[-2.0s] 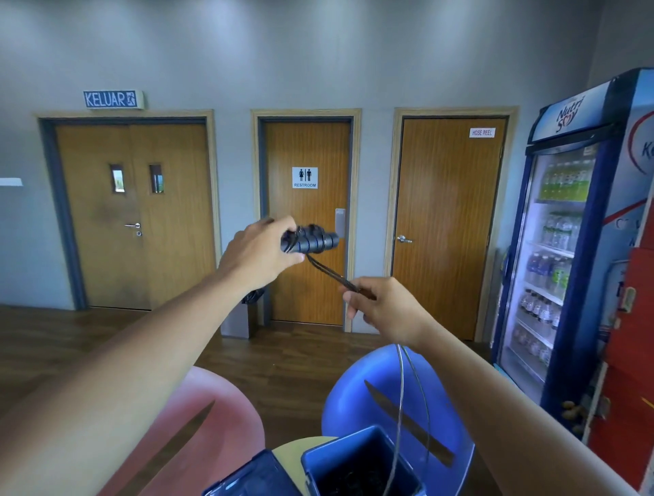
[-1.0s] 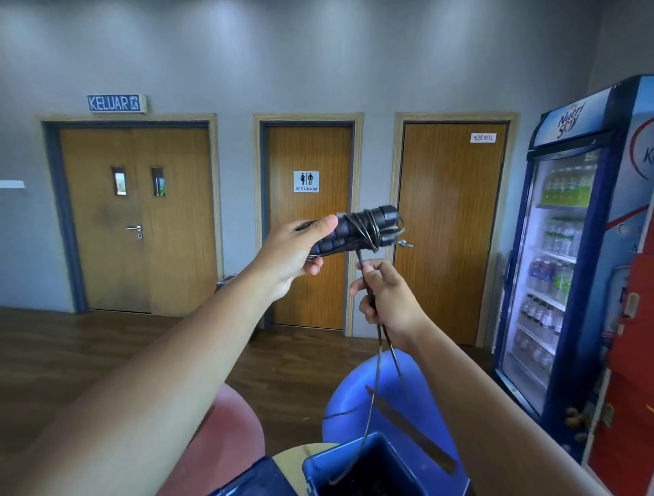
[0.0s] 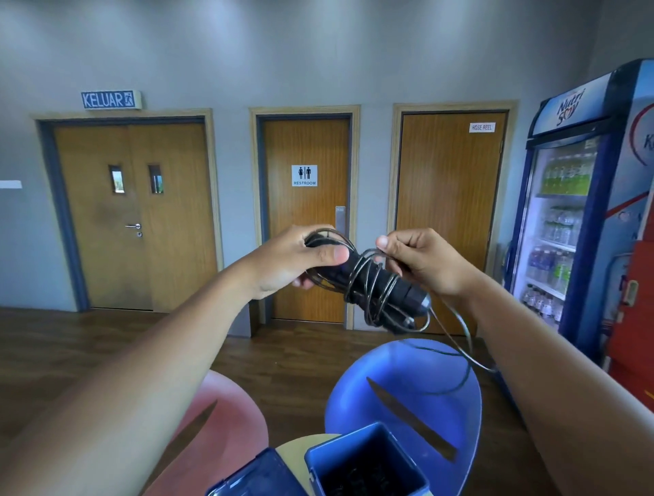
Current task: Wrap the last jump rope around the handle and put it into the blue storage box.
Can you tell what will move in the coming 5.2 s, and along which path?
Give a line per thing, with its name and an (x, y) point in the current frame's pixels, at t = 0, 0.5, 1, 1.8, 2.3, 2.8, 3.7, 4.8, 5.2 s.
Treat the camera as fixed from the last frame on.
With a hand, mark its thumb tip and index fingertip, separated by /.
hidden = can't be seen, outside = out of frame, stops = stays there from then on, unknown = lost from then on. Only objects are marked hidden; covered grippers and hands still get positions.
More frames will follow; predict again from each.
black jump rope: (368, 286) (351, 235) (317, 286) (326, 233) (328, 292) (312, 267) (310, 250) (308, 259) (324, 256)
left hand: (350, 251)/(343, 258) (319, 200)/(315, 233) (315, 267)/(299, 268) (290, 210)/(293, 230) (320, 274)/(316, 271) (315, 235)/(309, 232) (302, 257)/(311, 234) (311, 277)/(314, 243) (346, 270)/(339, 236)
right hand: (376, 236)/(392, 269) (357, 268)/(342, 282) (348, 267)/(351, 288) (335, 275)/(320, 294) (341, 263)/(347, 281) (333, 257)/(331, 266) (334, 256)/(326, 260) (340, 246)/(339, 240) (346, 230)/(344, 227)

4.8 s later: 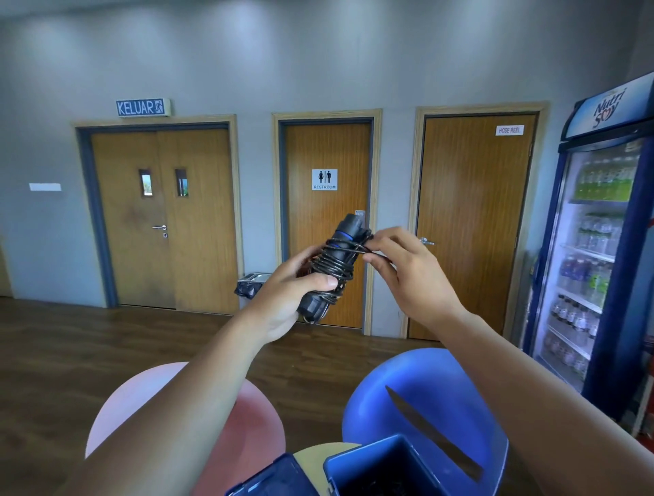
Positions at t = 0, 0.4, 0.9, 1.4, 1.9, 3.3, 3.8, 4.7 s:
black jump rope: (335, 266) (352, 263) (353, 261) (346, 268) (342, 280) (332, 270) (332, 265) (351, 281)
left hand: (339, 285)/(342, 249) (375, 279)/(367, 243) (371, 267)/(375, 209) (361, 267)/(359, 247) (358, 267)/(339, 267) (311, 218)/(328, 245) (313, 228)/(317, 220) (338, 250)/(348, 257)
right hand: (369, 253)/(367, 248) (375, 238)/(372, 234) (386, 237)/(379, 233) (385, 246)/(382, 253) (389, 223)/(388, 232) (350, 260)/(334, 258) (352, 226)/(328, 239) (372, 243)/(344, 257)

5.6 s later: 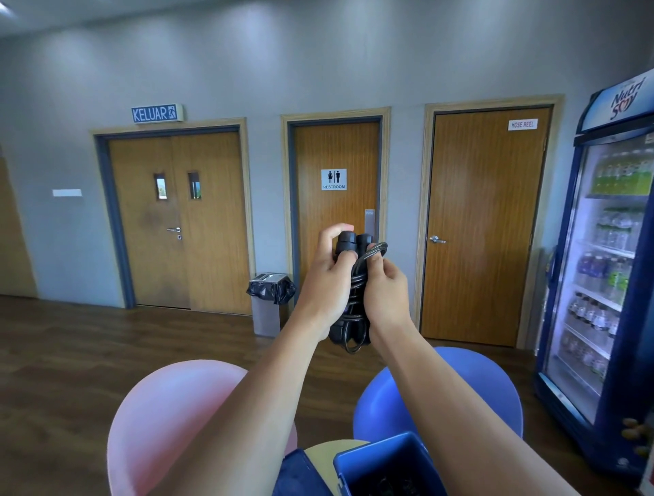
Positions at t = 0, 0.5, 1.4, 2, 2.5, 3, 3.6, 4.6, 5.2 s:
black jump rope: (356, 289) (346, 289) (297, 301) (307, 319) (368, 339) (384, 418) (413, 482) (413, 486) (419, 477)
left hand: (348, 249)/(358, 225) (347, 249)/(347, 247) (280, 269)/(286, 287) (276, 290)/(275, 304) (346, 303)/(343, 326) (373, 402)/(367, 399) (410, 458)/(397, 461) (429, 479)/(400, 485) (436, 481)/(401, 472)
right hand: (373, 253)/(355, 271) (402, 241)/(365, 248) (340, 271)/(328, 280) (353, 296)/(341, 321) (402, 322)/(390, 347) (408, 422)/(403, 435) (441, 464)/(441, 467) stops

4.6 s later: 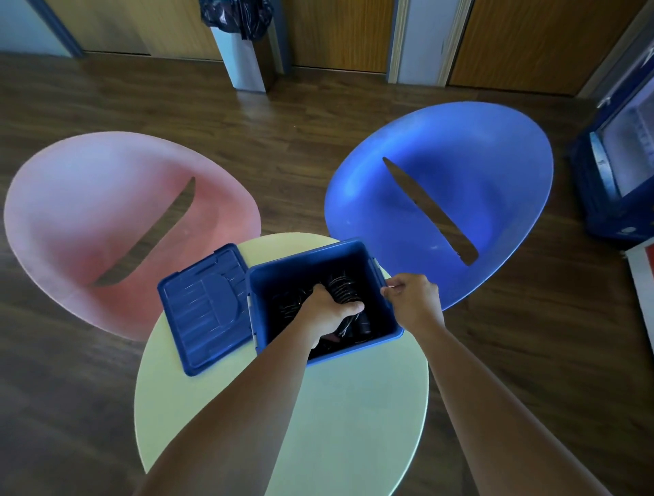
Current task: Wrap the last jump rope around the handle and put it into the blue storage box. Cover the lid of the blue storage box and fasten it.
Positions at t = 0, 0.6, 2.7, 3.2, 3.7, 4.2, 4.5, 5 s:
blue storage box lid: (208, 308) (208, 308) (137, 234) (174, 203) (299, 260) (317, 302) (320, 307) (322, 305)
left hand: (366, 302)/(334, 296) (375, 303)/(336, 286) (72, 226)/(95, 238) (131, 199)/(129, 176) (237, 202)/(221, 192) (262, 280)/(253, 276) (265, 284)/(249, 282) (265, 284)/(250, 306)
right hand: (385, 285)/(388, 285) (385, 285)/(388, 285) (187, 200)/(201, 209) (250, 204)/(251, 211) (379, 231)/(377, 245) (400, 288)/(393, 283) (393, 290)/(386, 282) (387, 291)/(391, 289)

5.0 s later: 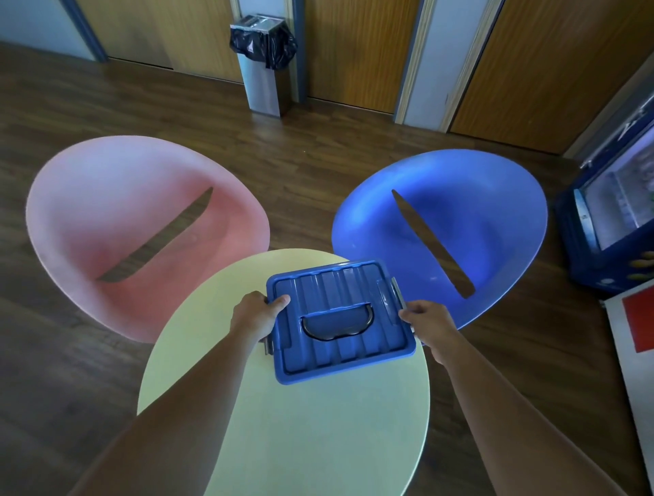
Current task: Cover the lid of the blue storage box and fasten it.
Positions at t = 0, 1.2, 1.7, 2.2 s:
left hand: (286, 293)/(270, 314) (282, 310)/(271, 312) (293, 311)/(275, 316) (277, 320)/(281, 322)

